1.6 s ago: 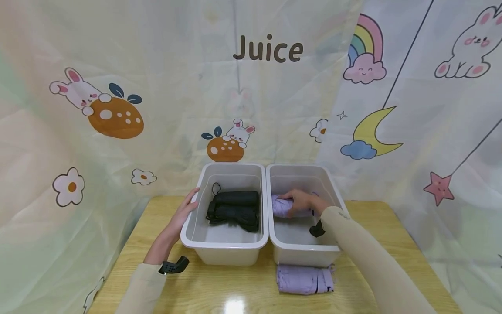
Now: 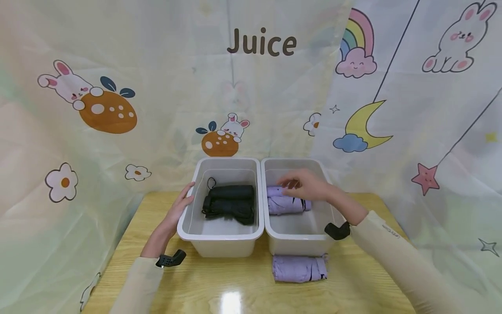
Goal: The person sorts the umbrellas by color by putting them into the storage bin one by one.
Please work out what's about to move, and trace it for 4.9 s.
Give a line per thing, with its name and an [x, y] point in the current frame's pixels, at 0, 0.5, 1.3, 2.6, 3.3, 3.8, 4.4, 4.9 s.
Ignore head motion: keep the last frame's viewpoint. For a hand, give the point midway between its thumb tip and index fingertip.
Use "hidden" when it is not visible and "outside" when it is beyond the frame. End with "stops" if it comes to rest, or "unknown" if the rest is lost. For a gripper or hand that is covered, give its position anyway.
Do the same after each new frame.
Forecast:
folded lavender umbrella: [300, 268] [300, 268] [300, 269] [293, 274] [310, 224] [301, 187] [290, 183] [287, 186]
right hand: [281, 191] [280, 239] [293, 284] [282, 277] [303, 229] [297, 190] [283, 184] [281, 186]

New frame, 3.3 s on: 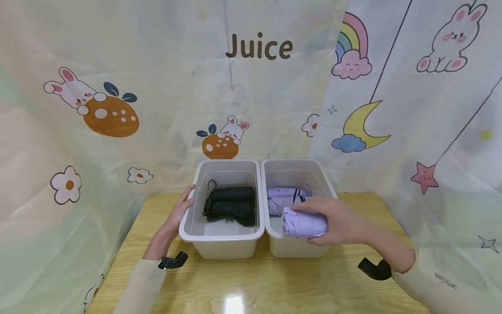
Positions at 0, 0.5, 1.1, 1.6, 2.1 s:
folded lavender umbrella: [309, 223] [300, 187] [290, 184] [287, 187] [288, 191]
right hand: [302, 227] [295, 190] [282, 185] [280, 187] [282, 193]

